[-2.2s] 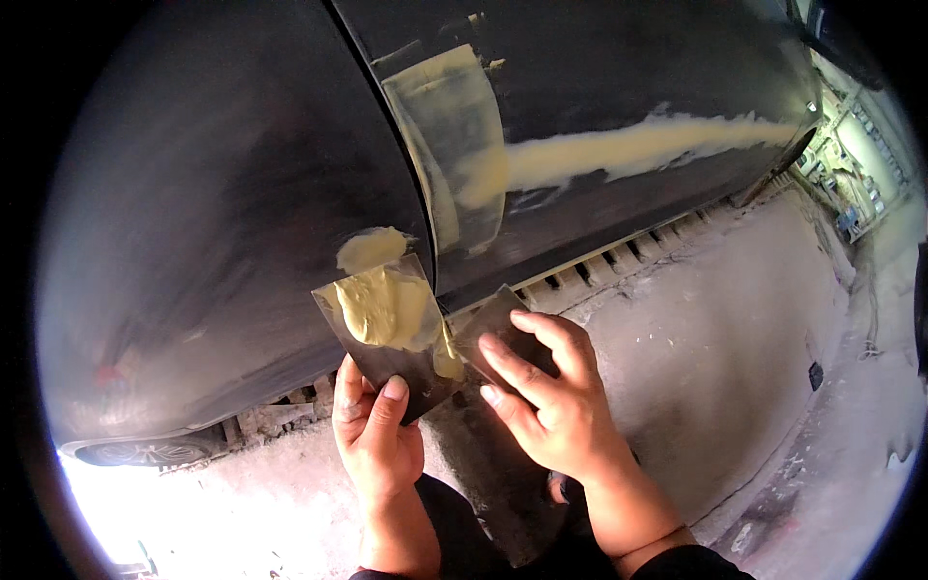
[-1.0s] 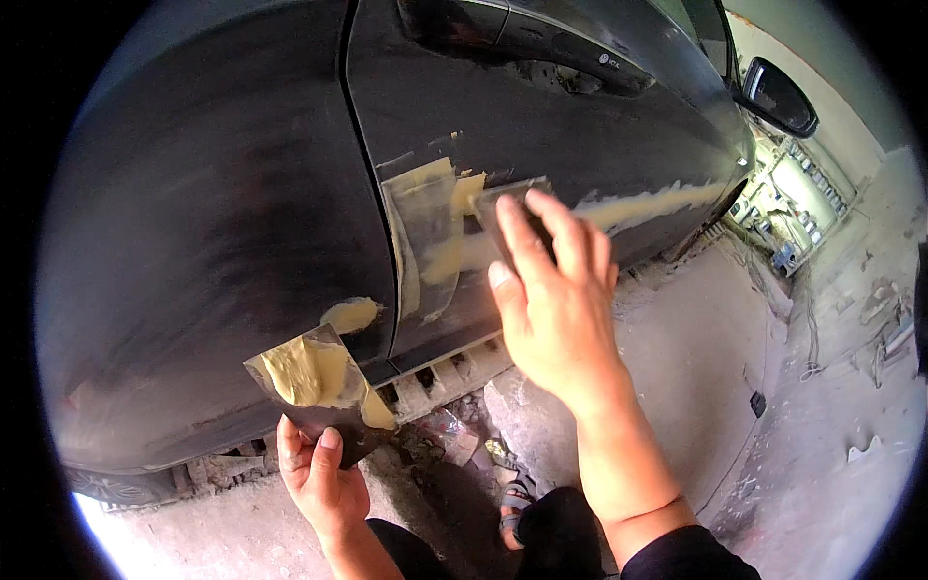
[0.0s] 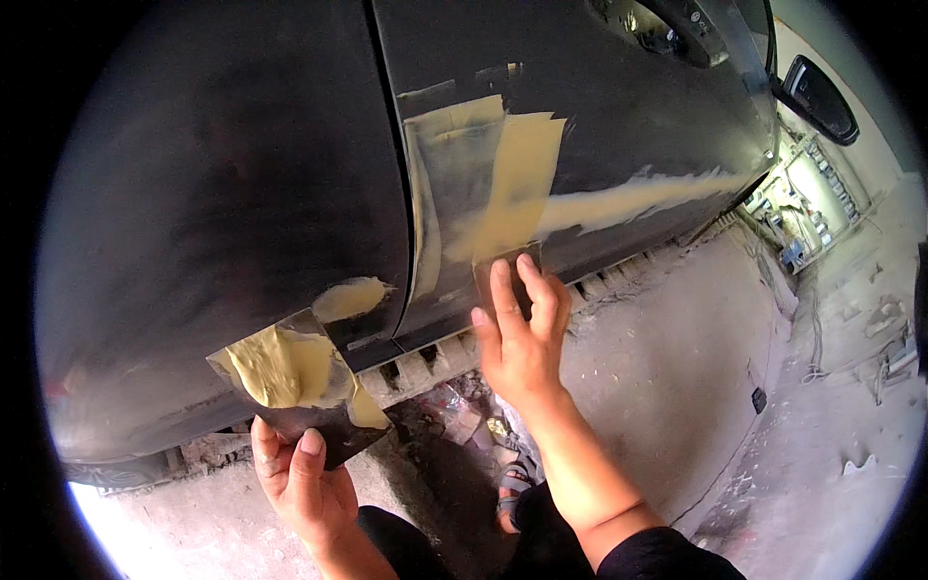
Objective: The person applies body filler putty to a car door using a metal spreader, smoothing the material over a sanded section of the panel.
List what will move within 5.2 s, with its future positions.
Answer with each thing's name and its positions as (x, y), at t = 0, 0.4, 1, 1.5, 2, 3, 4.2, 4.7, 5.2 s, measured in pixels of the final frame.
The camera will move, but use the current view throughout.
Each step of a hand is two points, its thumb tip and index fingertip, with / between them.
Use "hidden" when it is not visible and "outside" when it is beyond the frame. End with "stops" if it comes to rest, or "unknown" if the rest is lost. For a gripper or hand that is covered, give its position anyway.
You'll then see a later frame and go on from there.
metal plate loaded with yellow putty: (297, 387) (306, 387) (291, 392) (291, 393) (283, 396) (290, 398) (334, 408) (307, 396) (296, 392)
dark metal spreader: (509, 284) (493, 306) (494, 268) (502, 290) (475, 287) (500, 242) (434, 416) (493, 210) (459, 317)
left hand: (305, 442)/(270, 392) (312, 440)/(277, 389) (301, 447)/(265, 396) (301, 448)/(264, 395) (294, 448)/(257, 397) (296, 446)/(264, 393) (332, 451)/(309, 384) (309, 446)/(280, 382) (295, 441)/(266, 384)
right hand: (481, 314)/(495, 266) (474, 334)/(483, 292) (468, 306)/(480, 241) (475, 331)/(491, 268) (441, 320)/(454, 268) (477, 300)/(469, 227) (444, 481)/(420, 440) (470, 270)/(455, 190) (444, 351)/(437, 307)

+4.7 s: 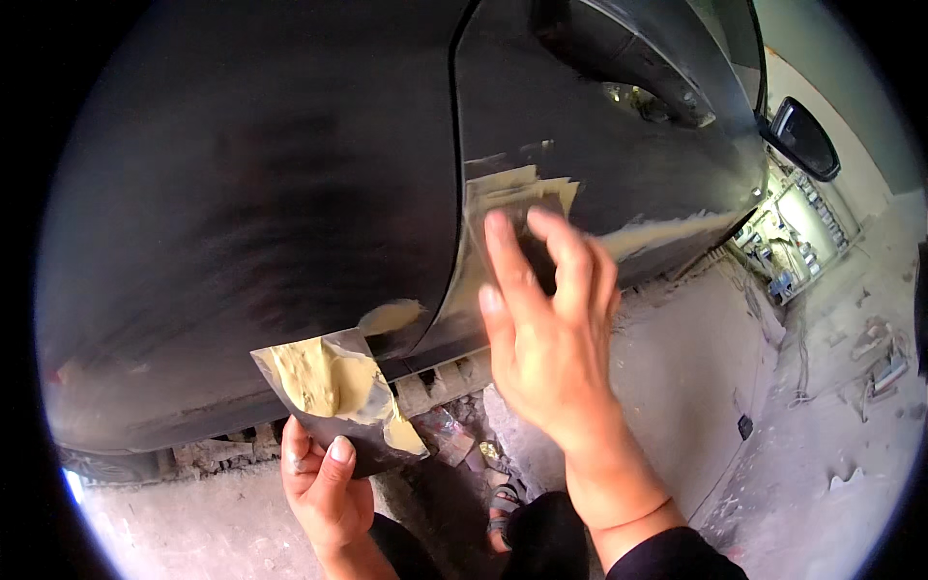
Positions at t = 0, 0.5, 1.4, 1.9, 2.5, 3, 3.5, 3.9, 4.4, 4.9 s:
metal plate loaded with yellow putty: (338, 402) (326, 398) (325, 396) (325, 398) (400, 398) (455, 408) (534, 433) (494, 489) (474, 468) (431, 420)
dark metal spreader: (522, 249) (473, 340) (559, 258) (511, 312) (557, 400) (515, 466) (592, 452) (589, 488) (617, 411) (552, 412)
left hand: (339, 448)/(310, 387) (324, 443)/(296, 388) (328, 443)/(299, 387) (321, 442)/(293, 389) (389, 434)/(372, 382) (462, 463)/(441, 395) (498, 482)/(525, 448) (473, 491)/(486, 453) (456, 498)/(453, 439) (414, 465)/(403, 417)
right hand: (497, 299)/(494, 231) (456, 370)/(455, 330) (532, 311)/(540, 253) (486, 344)/(501, 298) (579, 398)/(549, 369) (523, 468)/(527, 449) (601, 452)/(602, 416) (616, 515)/(607, 510) (615, 460)/(627, 425) (554, 464)/(557, 426)

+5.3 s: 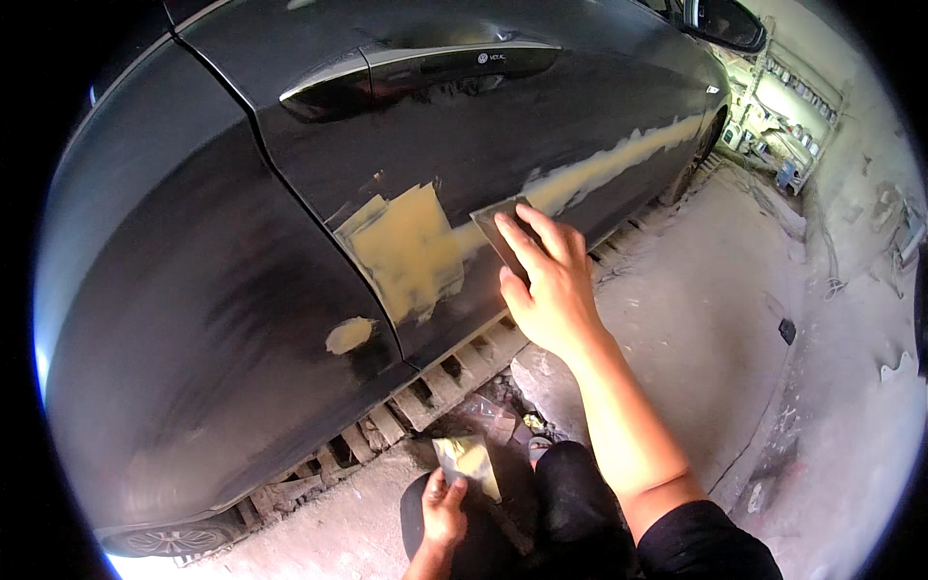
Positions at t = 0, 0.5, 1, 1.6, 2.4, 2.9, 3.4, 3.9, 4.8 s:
metal plate loaded with yellow putty: (467, 470) (470, 471) (472, 472) (465, 473) (435, 461) (440, 466) (427, 469) (397, 431) (433, 474)
dark metal spreader: (510, 238) (489, 223) (468, 260) (478, 249) (478, 305) (464, 224) (465, 316) (463, 417) (443, 267)
left hand: (462, 481)/(458, 463) (466, 485)/(464, 469) (467, 486)/(464, 469) (460, 487)/(456, 471) (435, 480)/(426, 460) (439, 486)/(430, 464) (430, 490)/(418, 470) (404, 453)/(379, 429) (425, 483)/(424, 478)
right hand: (510, 278)/(504, 223) (492, 269)/(478, 215) (475, 300)/(459, 247) (476, 292)/(462, 238) (477, 333)/(469, 296) (467, 272)/(453, 212) (456, 342)/(452, 309) (483, 440)/(464, 415) (438, 307)/(425, 253)

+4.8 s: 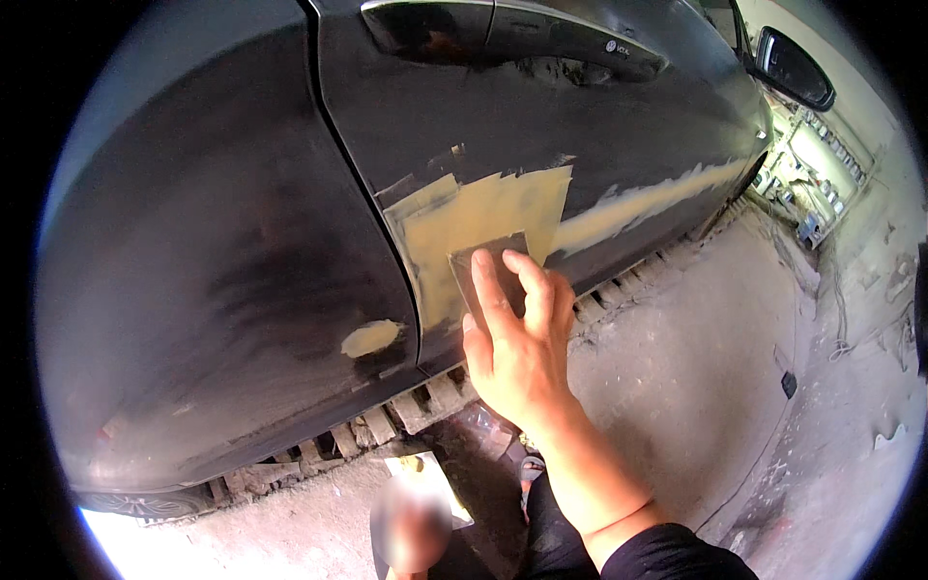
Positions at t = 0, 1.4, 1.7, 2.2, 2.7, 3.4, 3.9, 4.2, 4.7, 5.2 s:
metal plate loaded with yellow putty: (428, 492) (430, 486) (430, 487) (430, 488) (430, 489) (430, 488) (429, 490) (427, 489) (415, 432) (417, 424)
dark metal spreader: (493, 278) (510, 276) (470, 325) (500, 309) (454, 341) (460, 350) (550, 250) (521, 310) (487, 452) (635, 408)
left hand: (418, 500)/(417, 494) (430, 505)/(420, 486) (432, 504)/(420, 500) (429, 504)/(417, 481) (427, 503)/(417, 477) (429, 504)/(417, 477) (428, 507)/(418, 480) (424, 502)/(419, 489) (416, 456)/(395, 416) (419, 460)/(397, 408)
right hand: (476, 323)/(477, 259) (488, 315)/(506, 249) (451, 358)/(461, 311) (474, 352)/(492, 296) (439, 370)/(452, 323) (450, 377)/(461, 332) (538, 292)/(547, 234) (503, 337)/(514, 297) (496, 492)/(480, 460) (617, 434)/(633, 387)

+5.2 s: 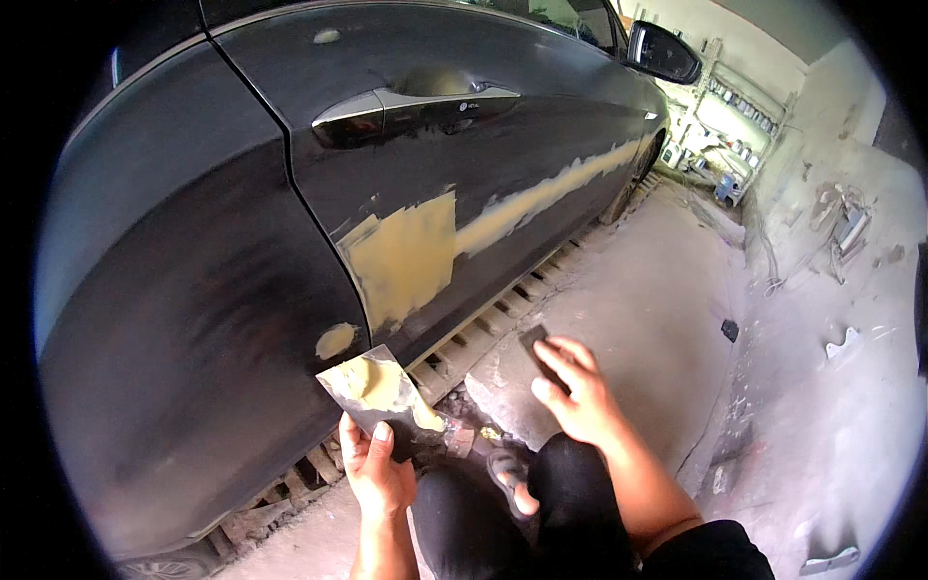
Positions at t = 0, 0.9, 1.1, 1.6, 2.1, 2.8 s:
metal plate loaded with yellow putty: (380, 402) (400, 389) (406, 360) (393, 357) (390, 372) (382, 372)
dark metal spreader: (547, 358) (474, 253) (510, 285) (494, 300) (474, 223) (484, 202)
left hand: (386, 428)/(362, 393) (407, 415)/(377, 382) (418, 388)/(382, 353) (411, 382)/(379, 358) (400, 396)/(369, 373) (391, 395)/(363, 373)
right hand: (537, 381)/(542, 342) (475, 284)/(469, 246) (508, 318)/(501, 279) (507, 330)/(496, 300) (472, 252)/(469, 213) (483, 232)/(478, 193)

